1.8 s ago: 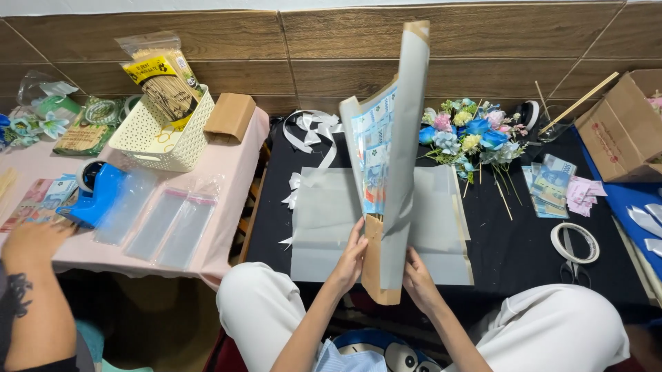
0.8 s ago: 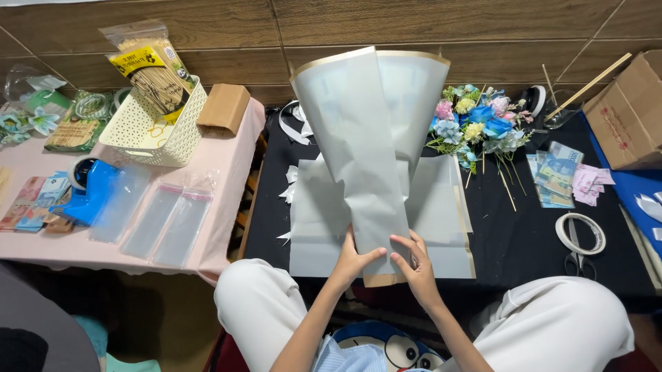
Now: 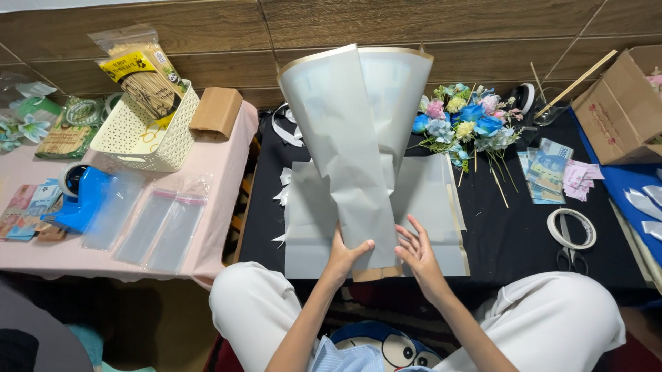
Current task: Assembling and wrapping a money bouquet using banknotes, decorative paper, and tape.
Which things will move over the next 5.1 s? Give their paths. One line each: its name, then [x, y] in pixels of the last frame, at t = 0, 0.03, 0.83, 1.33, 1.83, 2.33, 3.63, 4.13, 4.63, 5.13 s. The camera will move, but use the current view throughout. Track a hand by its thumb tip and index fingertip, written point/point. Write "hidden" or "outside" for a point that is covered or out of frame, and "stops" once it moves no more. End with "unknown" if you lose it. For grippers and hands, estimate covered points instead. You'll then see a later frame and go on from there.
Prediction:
money bouquet in grey wrap: [358, 153] [358, 153] [350, 153] [354, 148] [352, 147] [348, 143] [352, 155] [352, 154] [360, 151] [359, 150]
left hand: [376, 242]/[346, 215] [378, 239]/[344, 215] [371, 233]/[340, 211] [372, 232]/[343, 208] [372, 229]/[343, 206] [372, 228]/[342, 205] [371, 242]/[336, 216] stops
right hand: [396, 247]/[411, 215] [399, 244]/[413, 214] [546, 125]/[543, 120] [545, 117]/[547, 121] [539, 131]/[536, 130] [542, 137]/[542, 139] [392, 237]/[384, 213] [389, 235]/[390, 218] [392, 229]/[401, 233] [386, 231]/[401, 237]

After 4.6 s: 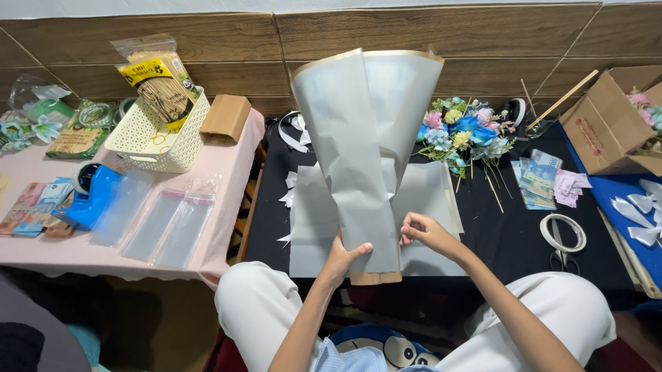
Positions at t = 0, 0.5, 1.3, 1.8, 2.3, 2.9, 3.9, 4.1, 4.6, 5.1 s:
money bouquet in grey wrap: [365, 155] [365, 153] [366, 133] [392, 181] [388, 185] [377, 194] [381, 178] [383, 172] stops
left hand: [374, 246]/[349, 223] [378, 242]/[346, 215] [388, 254]/[359, 218] [380, 245]/[352, 216] [377, 242]/[363, 231] [375, 245]/[358, 229] [377, 246]/[356, 220] [378, 246]/[353, 217] [378, 250]/[360, 221] [378, 247]/[358, 223]
right hand: [396, 230]/[404, 234] [390, 233]/[404, 238] [380, 253]/[388, 224] [398, 242]/[405, 249] [389, 247]/[407, 241] [394, 246]/[409, 233] [396, 245]/[413, 223] [390, 244]/[415, 220] [393, 250]/[410, 227] [396, 251]/[408, 226]

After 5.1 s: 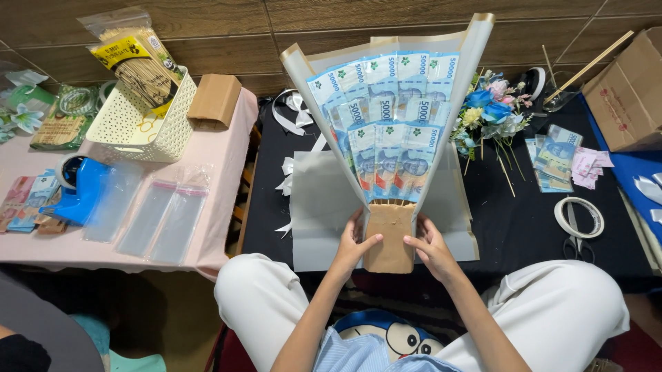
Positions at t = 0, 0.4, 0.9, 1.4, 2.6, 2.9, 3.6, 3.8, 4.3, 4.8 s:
money bouquet in grey wrap: [390, 150] [391, 146] [389, 142] [392, 142] [384, 148] [376, 159] [374, 175] [375, 169] [379, 162] [389, 167]
grey wrapping paper sheet: [341, 214] [341, 214] [341, 214] [341, 214] [341, 214] [341, 214] [341, 214] [344, 220] [348, 225] [353, 238]
left hand: [384, 236]/[362, 209] [383, 235]/[367, 212] [379, 235]/[364, 210] [381, 236]/[366, 210] [381, 229]/[364, 210] [380, 227]/[365, 212] [344, 211]/[339, 203] [314, 218]/[296, 204] [303, 217]/[297, 209] [282, 213]/[281, 207]
right hand: [402, 239]/[416, 212] [403, 237]/[418, 214] [400, 246]/[409, 221] [401, 246]/[412, 221] [392, 243]/[408, 222] [395, 239]/[409, 223] [400, 232]/[410, 220] [400, 228]/[411, 213] [396, 210]/[408, 199] [411, 210]/[423, 200]

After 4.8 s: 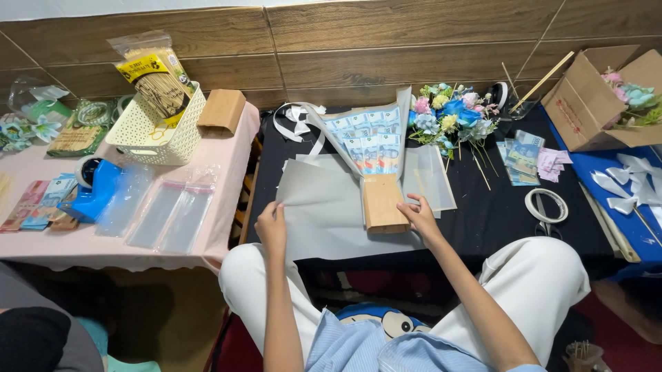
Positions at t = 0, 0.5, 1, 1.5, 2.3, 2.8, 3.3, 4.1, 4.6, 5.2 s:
money bouquet in grey wrap: [376, 161] [355, 163] stops
grey wrapping paper sheet: [346, 209] [297, 221] [290, 231] [258, 243] [356, 164] [393, 191] [435, 192] [460, 188] [463, 187] [466, 183]
left hand: [280, 205]/[279, 201] [224, 215]/[224, 212] [214, 220]/[217, 216] [162, 234]/[166, 231] [301, 231]/[292, 230] [364, 240]/[368, 242] [403, 252]/[394, 247] [439, 273]/[443, 238] [468, 257]/[460, 236] [456, 231]/[453, 210]
right hand: [397, 202]/[409, 196] [348, 276]/[340, 302] [313, 265]/[299, 283] [324, 243]/[329, 251] [410, 162]/[411, 164] [427, 172]/[423, 169] [461, 209]/[467, 190] [471, 214]/[462, 199] [457, 225]/[455, 210] [460, 227]/[451, 217]

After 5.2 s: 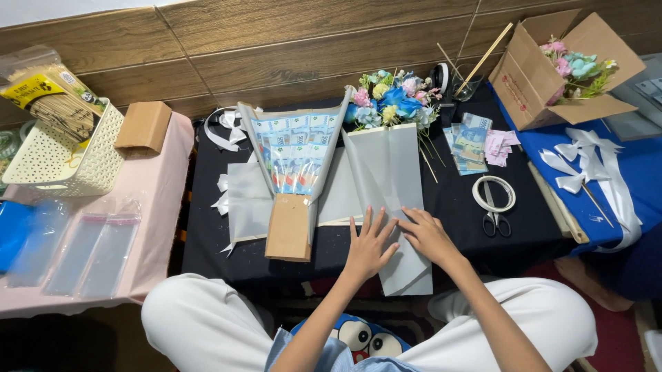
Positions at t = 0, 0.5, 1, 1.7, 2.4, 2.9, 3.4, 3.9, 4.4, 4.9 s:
left hand: [398, 243]/[396, 219] [405, 253]/[397, 225] [407, 254]/[400, 226] [406, 251]/[401, 225] [398, 237]/[392, 219] stops
right hand: [406, 235]/[397, 224] [419, 228]/[403, 219] [417, 223]/[404, 215] [412, 230]/[399, 218] [454, 161]/[447, 156] [453, 104]/[455, 105] [455, 105]/[459, 109] [452, 114]/[450, 117] [451, 115]/[453, 120] [442, 169]/[439, 167]

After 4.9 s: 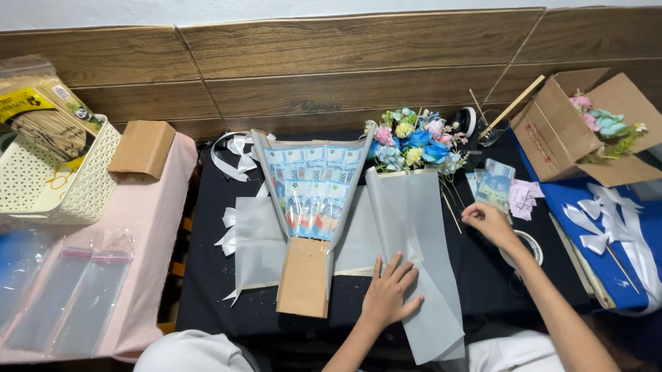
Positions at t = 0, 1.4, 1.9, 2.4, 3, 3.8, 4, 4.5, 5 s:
money bouquet in grey wrap: [311, 216] [311, 216] [311, 216] [311, 216] [311, 216] [306, 219] [308, 215] [361, 211] [329, 236]
grey wrapping paper sheet: [416, 256] [420, 261] [418, 258] [414, 271] [422, 267] [235, 280] [238, 280] [295, 255] [283, 261]
left hand: [419, 297]/[414, 271] [426, 303]/[422, 282] [425, 304]/[421, 282] [403, 293]/[381, 263] [421, 302]/[402, 274] [222, 295]/[211, 289] [223, 292]/[212, 285] [286, 262]/[280, 252] [290, 266]/[274, 264]
right hand: [466, 220]/[464, 218] [422, 264]/[411, 236] [429, 264]/[441, 227] [436, 280]/[450, 275] [448, 285]/[453, 285] [302, 274]/[329, 268] [316, 263]/[343, 253] [368, 274]/[393, 261] [336, 286]/[359, 277]

